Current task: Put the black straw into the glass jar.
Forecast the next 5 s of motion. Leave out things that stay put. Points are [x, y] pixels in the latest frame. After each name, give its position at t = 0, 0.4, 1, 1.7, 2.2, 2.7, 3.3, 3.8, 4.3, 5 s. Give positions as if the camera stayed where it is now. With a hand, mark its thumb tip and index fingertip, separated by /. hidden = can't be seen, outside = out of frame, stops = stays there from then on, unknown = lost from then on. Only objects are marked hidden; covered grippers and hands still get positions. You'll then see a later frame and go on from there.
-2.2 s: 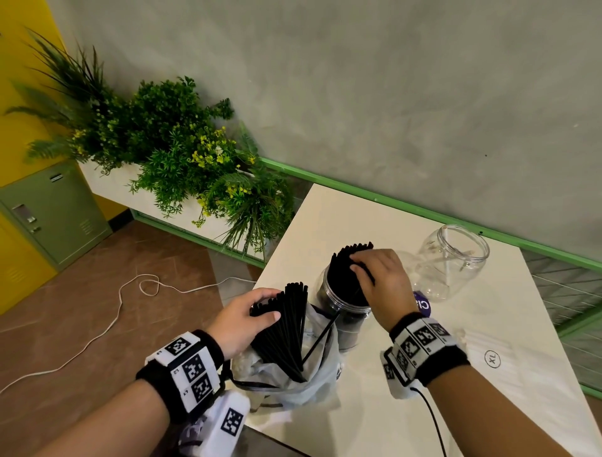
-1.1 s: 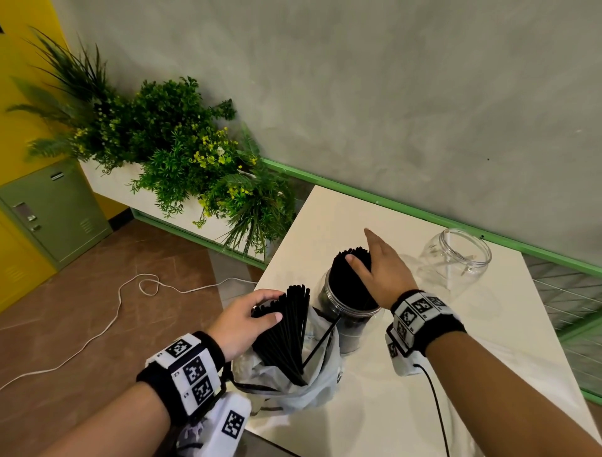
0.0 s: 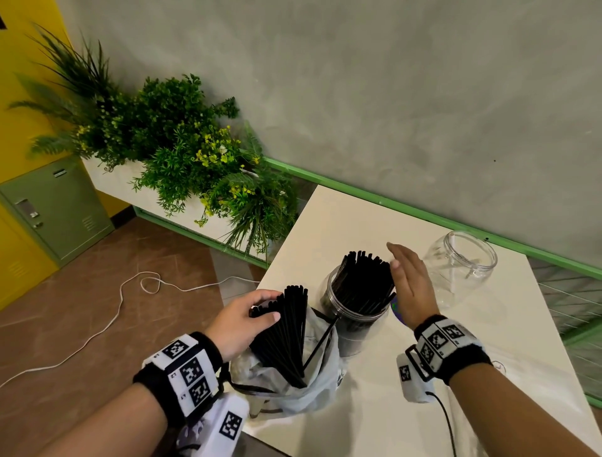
bunch of black straws: [293, 330] [294, 330] [295, 330] [294, 331] [294, 331] [295, 333] [298, 333] [296, 340] [303, 340] [303, 329]
bunch of black straws: [272, 343] [272, 343] [272, 344] [271, 344] [272, 345] [273, 345] [275, 346] [273, 351] [280, 349] [279, 332]
translucent plastic bag: [293, 383] [294, 383] [295, 383] [294, 384] [294, 386] [294, 387] [293, 388] [279, 391] stops
left hand: [278, 314]/[285, 296] [279, 313]/[286, 297] [279, 314]/[285, 296] [278, 315]/[284, 296] [278, 316]/[284, 297] [279, 316]/[286, 299] [283, 318]/[291, 300] [285, 325]/[291, 302] [295, 339]/[297, 308] [282, 336]/[293, 289]
right hand: [396, 262]/[387, 245] [339, 294]/[345, 244] [340, 255]/[334, 244] [336, 260]/[341, 251] [340, 257]/[339, 252] [331, 270]/[337, 241] [326, 312]/[322, 307] [285, 340]/[300, 295] [284, 336]/[293, 321] [292, 318]/[294, 306]

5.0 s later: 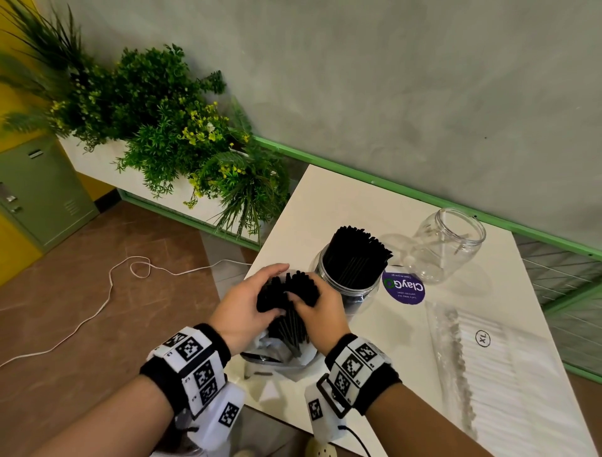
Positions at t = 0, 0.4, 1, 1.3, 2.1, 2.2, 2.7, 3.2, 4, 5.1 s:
bunch of black straws: [299, 303] [310, 304] [310, 304] [319, 297] [395, 231] [396, 232] [379, 239] [366, 243] [371, 259] [358, 262]
left hand: [279, 310]/[289, 264] [300, 323]/[285, 266] [298, 317]/[298, 294] [291, 303]/[291, 292] [285, 283]/[283, 276] [286, 283]/[284, 276] [284, 282]/[283, 276] [283, 285]/[281, 277] stops
right hand: [288, 293]/[289, 281] [293, 296]/[300, 293] [296, 305]/[294, 292] [309, 288]/[327, 249] [420, 203]/[460, 177] [424, 204]/[463, 176] [387, 216]/[413, 188] [351, 236]/[366, 213] [366, 253]/[371, 241] [363, 241]/[364, 232]

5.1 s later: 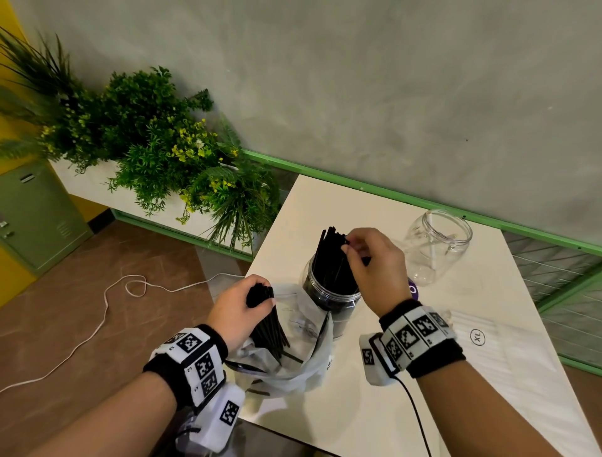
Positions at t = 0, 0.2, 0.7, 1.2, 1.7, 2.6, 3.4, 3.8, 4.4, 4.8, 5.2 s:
bunch of black straws: [266, 324] [267, 324] [267, 323] [266, 322] [267, 322] [266, 324] [264, 323] [263, 322] [265, 322] [267, 317] [280, 313]
translucent plastic bag: [289, 354] [289, 354] [289, 354] [289, 354] [289, 354] [289, 354] [289, 354] [289, 354] [265, 368] [254, 364] [265, 356]
left hand: [273, 298]/[270, 291] [273, 298]/[272, 292] [273, 297]/[272, 290] [274, 297]/[272, 291] [274, 297]/[272, 291] [272, 297]/[271, 292] [270, 296]/[268, 291] [270, 296]/[269, 289] [280, 301]/[272, 291] [258, 328]/[268, 287] [254, 326]/[273, 291]
right hand: [348, 247]/[348, 238] [346, 255]/[345, 250] [334, 259]/[352, 220] [319, 261]/[316, 237] [324, 263]/[333, 223] [319, 248]/[327, 232] [330, 251]/[340, 229] [343, 229]/[346, 213] [266, 356]/[279, 303] [256, 347]/[272, 302] [266, 325]/[271, 313]

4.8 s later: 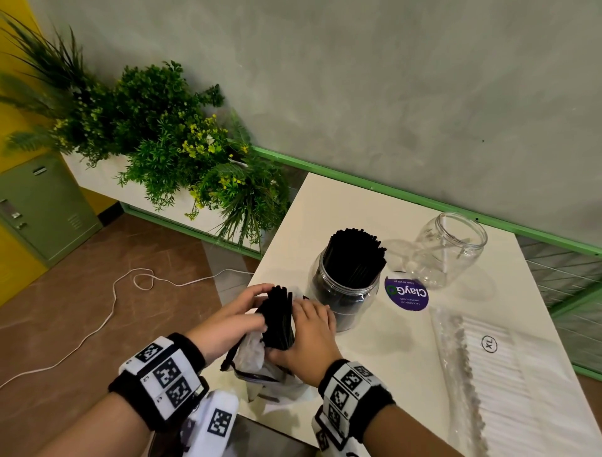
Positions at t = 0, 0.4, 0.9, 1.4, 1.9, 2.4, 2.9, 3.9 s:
bunch of black straws: [277, 318] [290, 315] [312, 325] [313, 328] [345, 336] [355, 335] [400, 295] [388, 221]
translucent plastic bag: [263, 366] [275, 359] [277, 354] [287, 357] [310, 366] [304, 363] [315, 349] [311, 348]
left hand: [269, 330]/[279, 289] [264, 327]/[284, 292] [267, 319]/[284, 293] [277, 329]/[303, 297] [308, 335]/[319, 322] [284, 396]/[290, 376] [289, 372]/[296, 353] [312, 289]/[332, 270]
right hand: [266, 348]/[282, 303] [276, 327]/[281, 315] [299, 310]/[310, 289] [300, 312]/[313, 288] [333, 325]/[351, 299] [334, 335]/[340, 329] [373, 290]/[377, 288] [364, 224]/[370, 218]

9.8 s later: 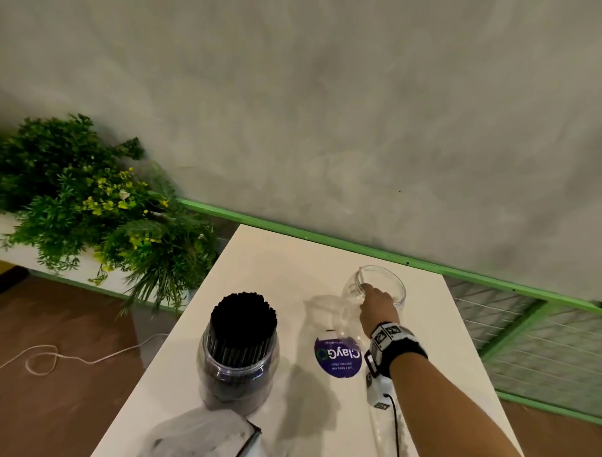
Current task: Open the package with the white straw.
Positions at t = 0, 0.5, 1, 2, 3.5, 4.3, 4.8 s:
clear glass jar: hidden hidden hidden [322, 392] hidden [324, 375] [324, 375]

